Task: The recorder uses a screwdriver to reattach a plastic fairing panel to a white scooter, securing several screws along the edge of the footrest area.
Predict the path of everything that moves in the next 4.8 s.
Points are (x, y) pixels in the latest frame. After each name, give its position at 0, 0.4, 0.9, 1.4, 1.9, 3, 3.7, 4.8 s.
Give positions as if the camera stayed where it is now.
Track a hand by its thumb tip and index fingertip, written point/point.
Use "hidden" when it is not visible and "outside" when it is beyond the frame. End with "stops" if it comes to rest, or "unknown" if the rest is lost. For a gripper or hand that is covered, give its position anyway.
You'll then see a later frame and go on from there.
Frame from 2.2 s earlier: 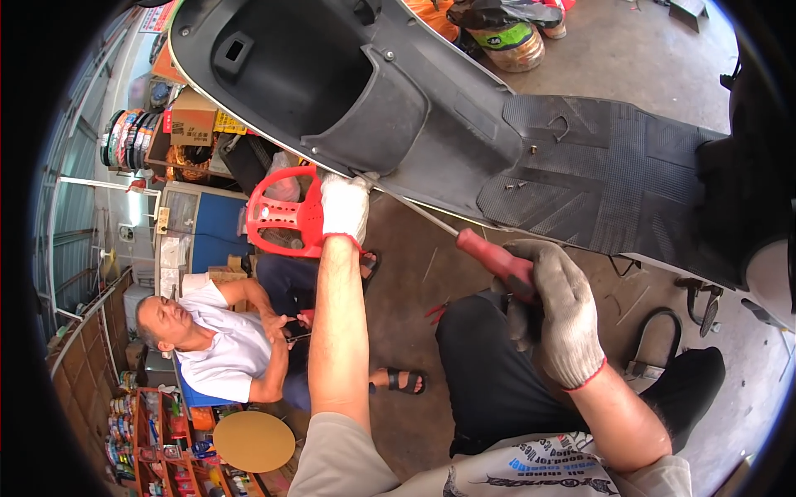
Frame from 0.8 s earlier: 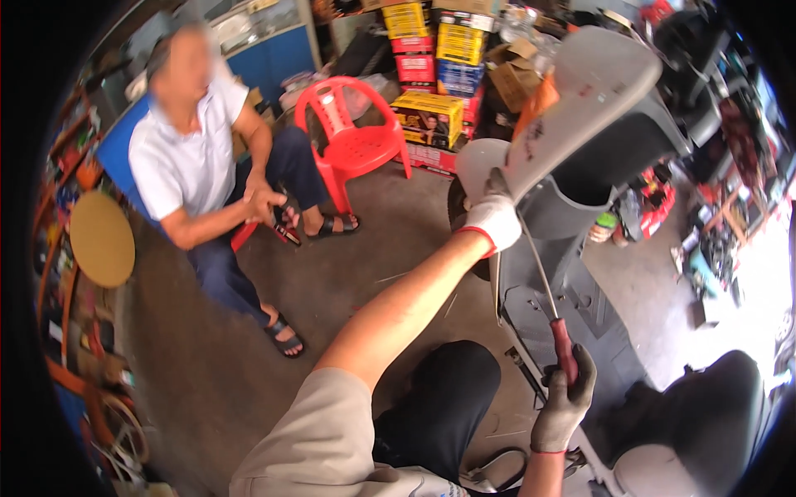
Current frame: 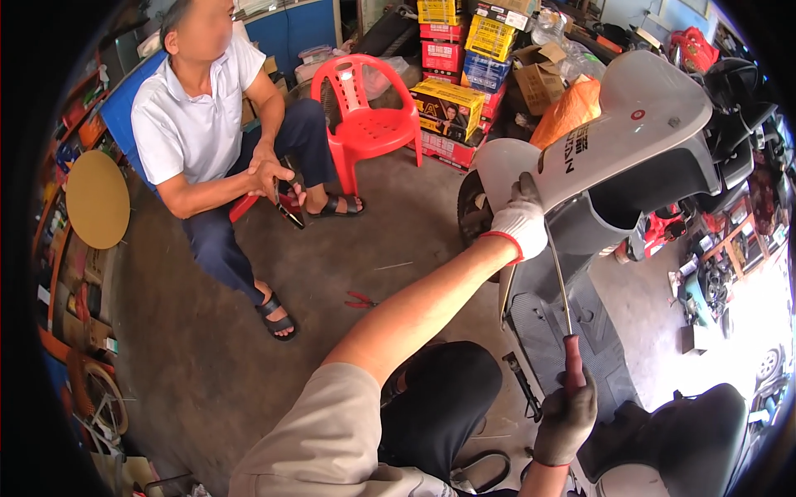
red-handled screwdriver: (571, 335) (568, 337) (551, 336) (549, 333) (552, 334) (559, 331) (550, 365) (576, 382)
left hand: (532, 230)/(519, 177) (530, 227)/(514, 180) (504, 225)/(497, 173) (501, 214)/(502, 185) (501, 218)/(500, 199) (520, 223)/(506, 168) (495, 280)/(504, 245) (488, 312)/(485, 295)
right hand: (594, 382)/(580, 359) (587, 384)/(567, 366) (555, 379)/(561, 364) (568, 375)/(547, 358) (550, 377)/(568, 360) (555, 380)/(568, 356) (546, 411)/(563, 389) (581, 409)/(579, 402)

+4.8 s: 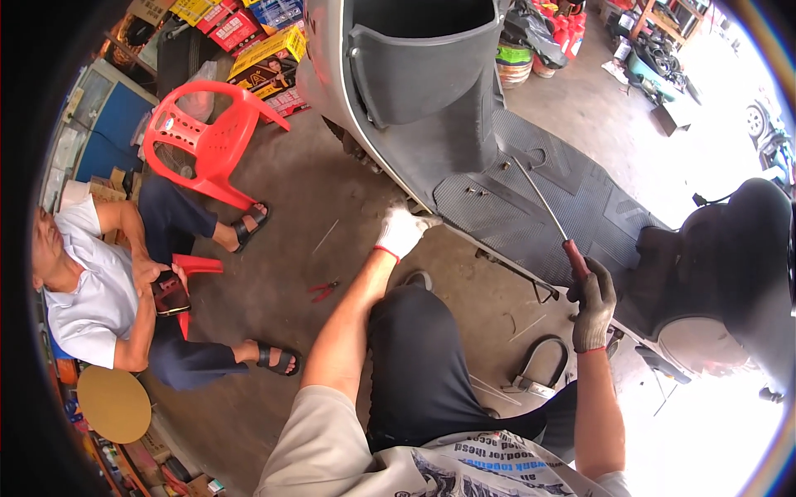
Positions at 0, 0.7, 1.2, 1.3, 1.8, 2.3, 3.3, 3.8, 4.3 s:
red-handled screwdriver: (567, 242) (556, 245) (562, 235) (562, 237) (560, 236) (563, 247) (577, 266) stops
left hand: (427, 219)/(413, 204) (437, 200)/(419, 207) (400, 158)/(368, 148) (397, 158)/(366, 151) (377, 148)/(354, 135) (400, 185)/(403, 184) (422, 212)/(429, 224) (407, 224)/(411, 223) (407, 200)/(412, 188)
right hand: (591, 272)/(586, 261) (586, 275)/(578, 264) (588, 267)/(584, 254) (586, 268)/(583, 255) (587, 271)/(583, 256) (587, 284)/(584, 268) (602, 305)/(593, 288) (599, 266)/(583, 249) (601, 290)/(577, 259)

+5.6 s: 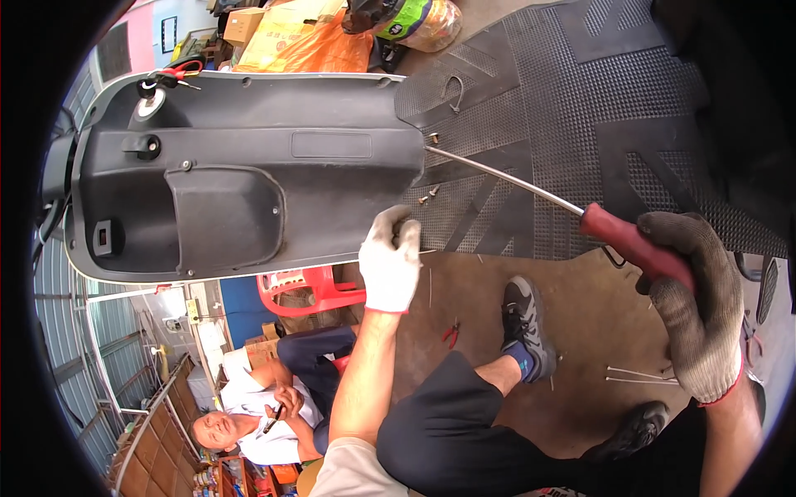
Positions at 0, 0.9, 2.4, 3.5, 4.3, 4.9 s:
red-handled screwdriver: (586, 216) (546, 305) (546, 310) (538, 303) (495, 272) (484, 276)
small metal screw: (423, 199) (410, 258) (408, 268) (399, 258) (390, 247) (388, 246)
left hand: (414, 225)/(409, 212) (393, 272)/(404, 267) (396, 268)/(410, 265) (389, 260)/(403, 251) (405, 256)/(420, 244) (402, 254)/(417, 250)
right hand: (653, 290)/(658, 224) (609, 349)/(609, 305) (618, 340)/(606, 307) (597, 349)/(583, 307) (556, 309)/(537, 269) (546, 314)/(538, 268)

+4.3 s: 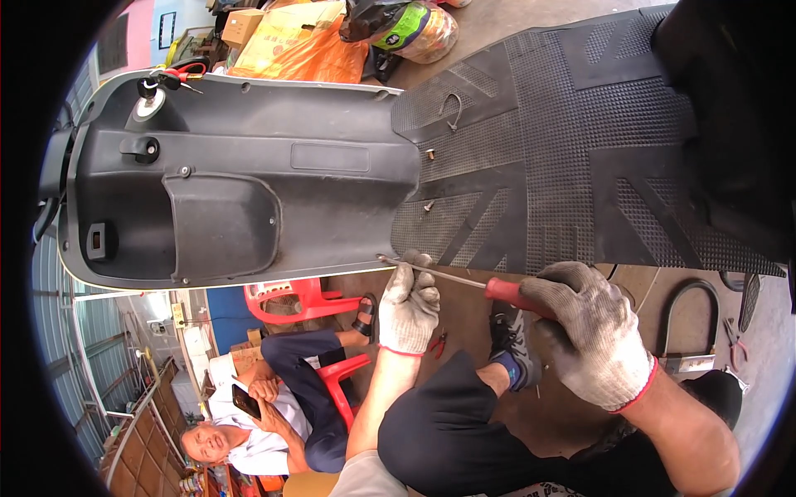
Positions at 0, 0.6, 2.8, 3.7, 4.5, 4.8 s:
red-handled screwdriver: (489, 287) (479, 291) (474, 285) (477, 280) (466, 288) (459, 288)
left hand: (397, 267)/(411, 256) (394, 266)/(409, 262) (379, 245)/(365, 242) (383, 245)/(366, 241) (376, 245)/(367, 244) (357, 248)/(352, 242)
right hand: (546, 321)/(529, 284) (538, 326)/(530, 284) (540, 303)/(538, 269) (545, 300)/(536, 262) (531, 313)/(525, 271) (515, 311)/(511, 280)

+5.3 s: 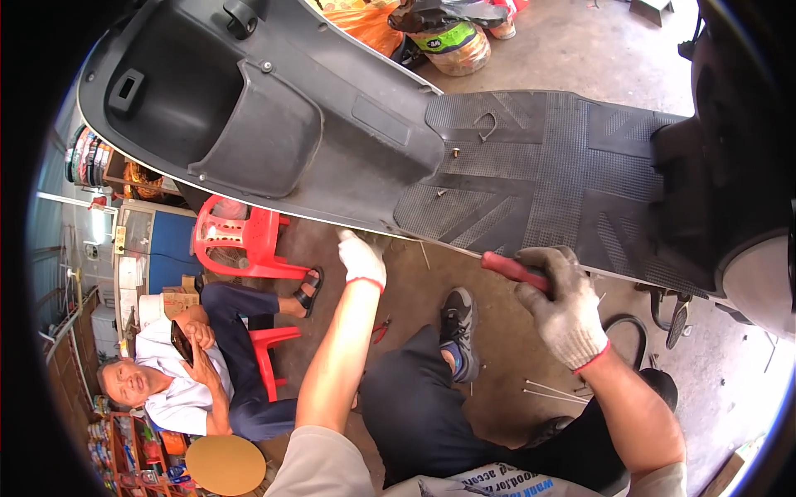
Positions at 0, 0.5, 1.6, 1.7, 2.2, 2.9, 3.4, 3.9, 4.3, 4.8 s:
red-handled screwdriver: (485, 258) (558, 227) (462, 322) (459, 321) (441, 318) (443, 330) (433, 323) (464, 305) (451, 304) (458, 302)
small metal screw: (440, 194) hidden (335, 295) (344, 287) (356, 270) (375, 270) (468, 259) hidden hidden hidden
left hand: (360, 225)/(360, 218) (442, 198)/(438, 184) (358, 268)/(367, 271) (365, 263)/(373, 266) (379, 261)/(383, 261) (389, 262)/(398, 264) (429, 267)/(435, 266) (457, 245)/(463, 239) (461, 244)/(467, 236) (465, 243)/(470, 234)
right hand: (528, 287)/(531, 260) (602, 266)/(602, 240) (499, 338)/(499, 330) (487, 341)/(491, 331) (450, 333)/(458, 329) (434, 353)/(445, 347) (441, 327)/(449, 317) (480, 305)/(485, 296) (468, 299)/(476, 289) (476, 294)/(484, 286)

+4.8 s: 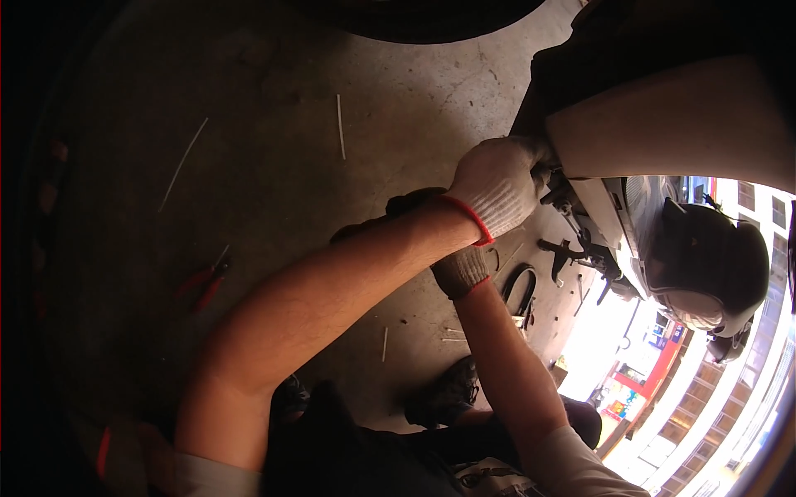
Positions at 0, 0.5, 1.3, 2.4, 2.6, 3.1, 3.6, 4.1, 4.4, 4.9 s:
red-handled screwdriver: (361, 226) (374, 222) hidden (422, 215) (419, 224) (417, 232) (410, 227) stops
left hand: (541, 174)/(545, 164) (542, 171)/(543, 153) (546, 136)/(554, 108) (380, 190)/(387, 197) (357, 238)/(373, 250) (344, 272)/(351, 265) (336, 259)/(354, 252) (331, 252)/(347, 249) (335, 253)/(343, 242) (347, 260)/(346, 241)
right hand: (418, 221)/(415, 208) (468, 199)/(459, 180) (464, 183)/(464, 168) (486, 187)/(470, 183) (484, 191)/(469, 187) (486, 191)/(464, 189) (499, 181)/(475, 180) (510, 175)/(486, 174) (521, 171)/(501, 166) (551, 162)/(528, 154)

